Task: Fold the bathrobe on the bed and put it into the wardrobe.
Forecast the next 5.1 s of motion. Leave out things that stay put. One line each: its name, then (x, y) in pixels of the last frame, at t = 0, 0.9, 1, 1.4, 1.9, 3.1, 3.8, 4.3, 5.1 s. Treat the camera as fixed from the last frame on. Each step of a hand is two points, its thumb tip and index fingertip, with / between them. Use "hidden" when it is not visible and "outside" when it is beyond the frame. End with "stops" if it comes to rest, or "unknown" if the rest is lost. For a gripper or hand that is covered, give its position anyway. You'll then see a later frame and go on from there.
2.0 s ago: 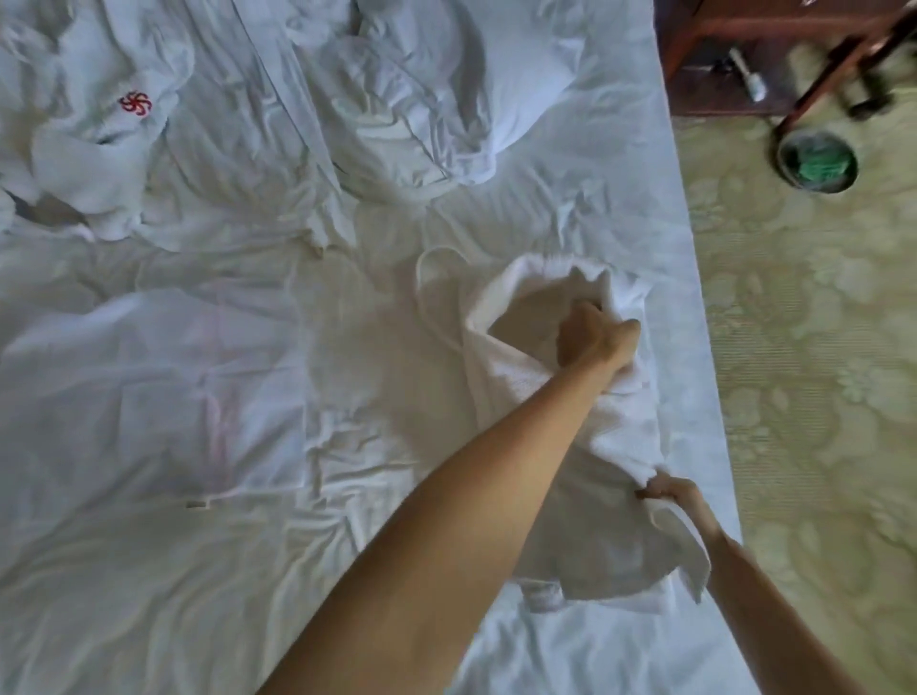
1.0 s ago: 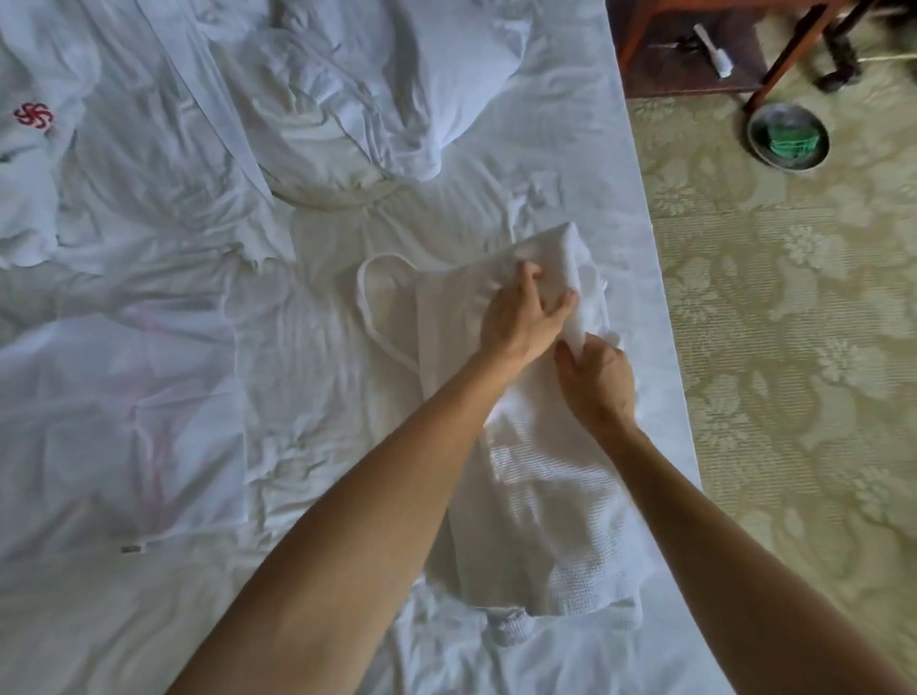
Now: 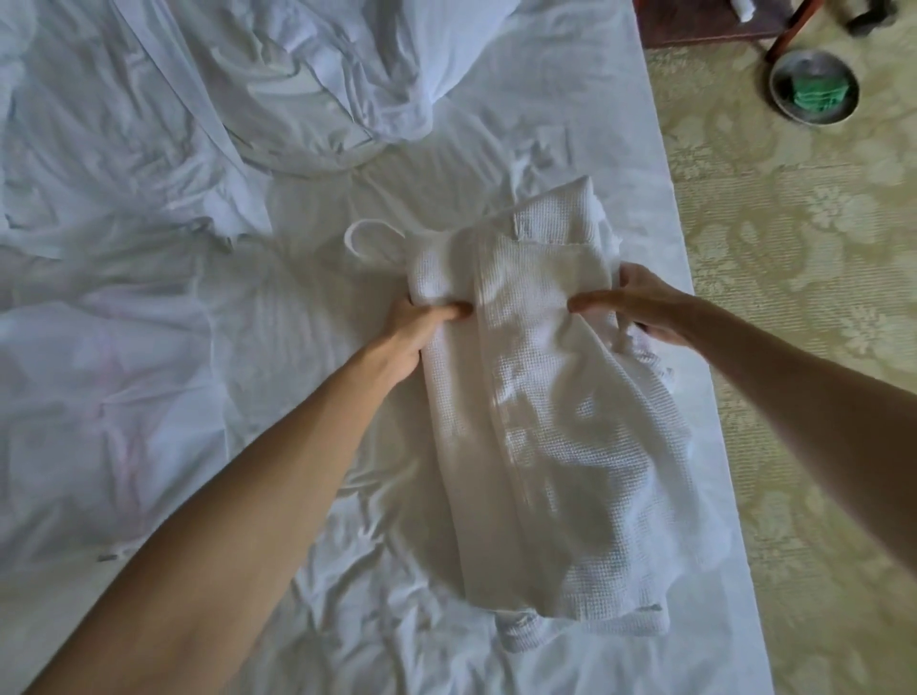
white waffle bathrobe: (552, 416) (606, 549) (618, 556) (580, 527) (590, 533) outside outside outside outside
left hand: (476, 318)/(461, 307) (496, 609)/(500, 547) (550, 605)/(524, 555) (720, 649)/(703, 597) (542, 507)/(450, 500) outside outside outside outside
right hand: (572, 314)/(571, 293) (727, 633)/(678, 579) (742, 601)/(677, 541) (648, 529)/(654, 516) (678, 520)/(685, 507) outside outside outside outside

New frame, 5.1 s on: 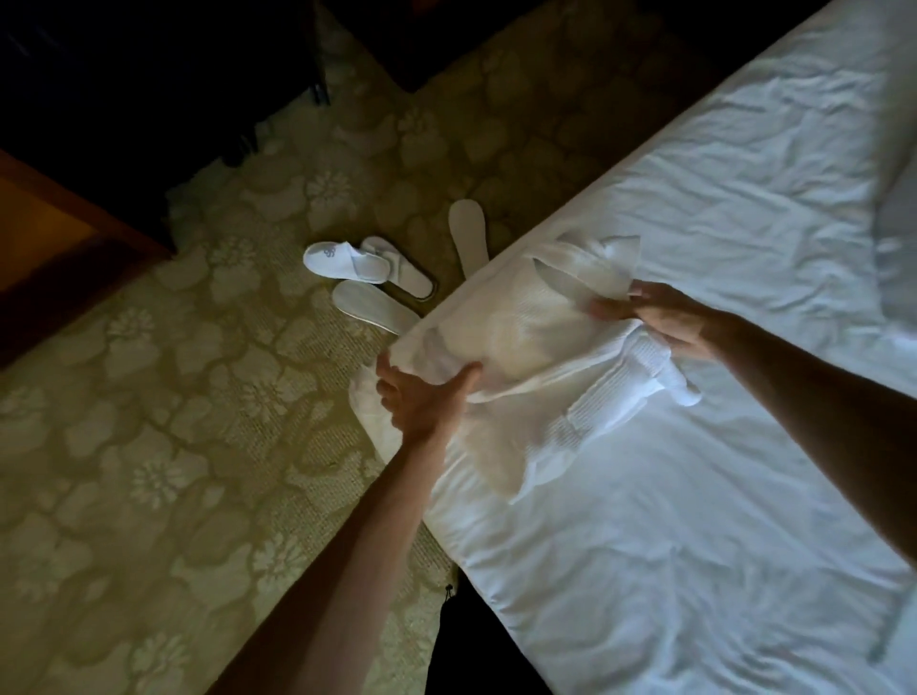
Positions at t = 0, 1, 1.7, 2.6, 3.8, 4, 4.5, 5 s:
white waffle bathrobe: (533, 361) (657, 386) stops
white bathrobe with red logo: (900, 244) (900, 244) outside (833, 351) outside (887, 381) (809, 415) (781, 457)
left hand: (482, 361)/(394, 355) outside outside outside outside (863, 492)/(858, 494) (761, 523)/(749, 506) outside
right hand: (589, 304)/(588, 299) outside outside outside outside outside (831, 574)/(820, 508) outside

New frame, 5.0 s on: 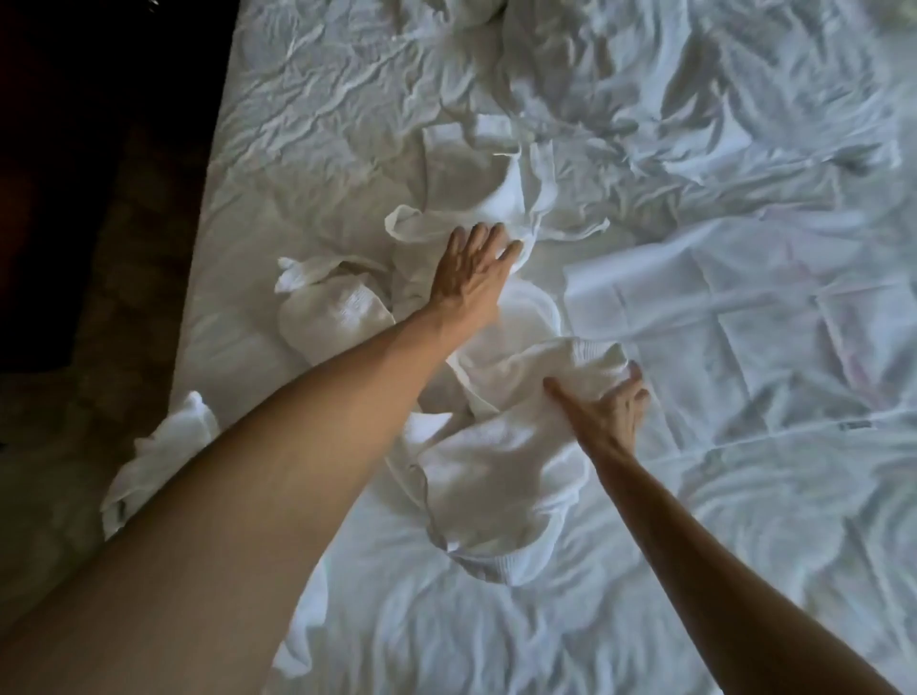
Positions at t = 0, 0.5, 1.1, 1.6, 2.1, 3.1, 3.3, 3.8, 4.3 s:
white bathrobe with red logo: (480, 380) (508, 328) (515, 356) (525, 371) (583, 347) (501, 353) (505, 360) (599, 301) hidden
left hand: (480, 304)/(507, 247) (445, 177)/(431, 165) (554, 405)/(538, 395) (554, 373)/(586, 333) (503, 222)/(473, 219) (476, 379)/(456, 363) (484, 375)/(442, 365) (465, 58)/(338, 101) unknown
right hand: (546, 386)/(617, 369) (685, 198)/(687, 243) (749, 376)/(767, 401) (648, 424)/(653, 348) (793, 294)/(812, 332) (619, 435)/(635, 410) (646, 409)/(661, 413) (884, 218)/outside unknown

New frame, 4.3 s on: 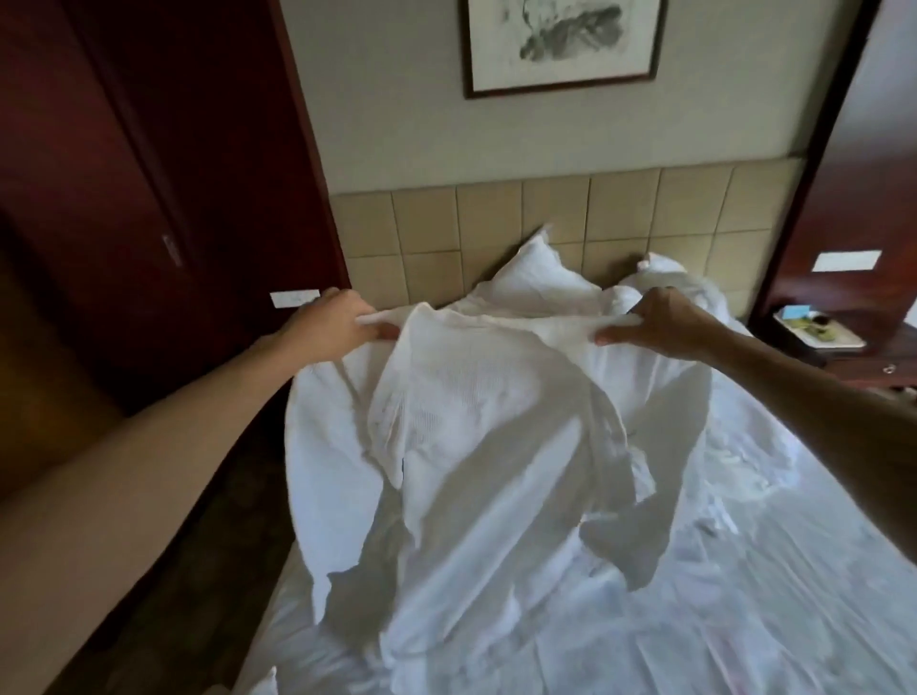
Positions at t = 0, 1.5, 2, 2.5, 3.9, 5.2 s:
white bathrobe with red logo: (494, 466) (548, 558) hidden hidden (533, 667) (537, 660)
left hand: (404, 330)/(373, 351) (324, 315)/(342, 320) unknown
right hand: (593, 336)/(638, 344) (740, 251)/(736, 270) unknown

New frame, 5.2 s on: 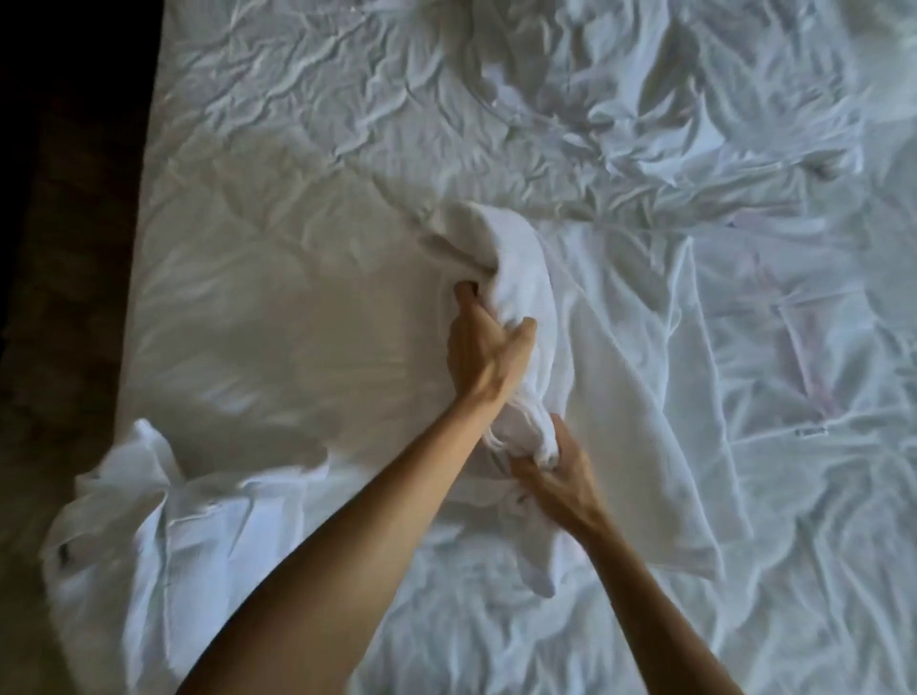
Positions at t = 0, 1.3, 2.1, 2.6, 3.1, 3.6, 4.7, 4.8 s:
white bathrobe with red logo: (580, 387) (672, 378) (698, 488) (730, 494) (727, 488) (728, 493) (675, 487) (668, 510)
left hand: (524, 317)/(477, 291) (641, 328)/(610, 338) (632, 444)/(639, 429) (691, 450)/(677, 448) (751, 420)/(746, 392) (740, 444)/(726, 396) (653, 495)/(590, 453) (630, 512)/(587, 475)
right hand: (513, 459)/(520, 433) (684, 323)/(672, 301) (751, 472)/(730, 472) (803, 536)/(738, 475) (806, 460)/(749, 462) (748, 465)/(739, 457) (712, 492)/(688, 479) (709, 515)/(686, 498)

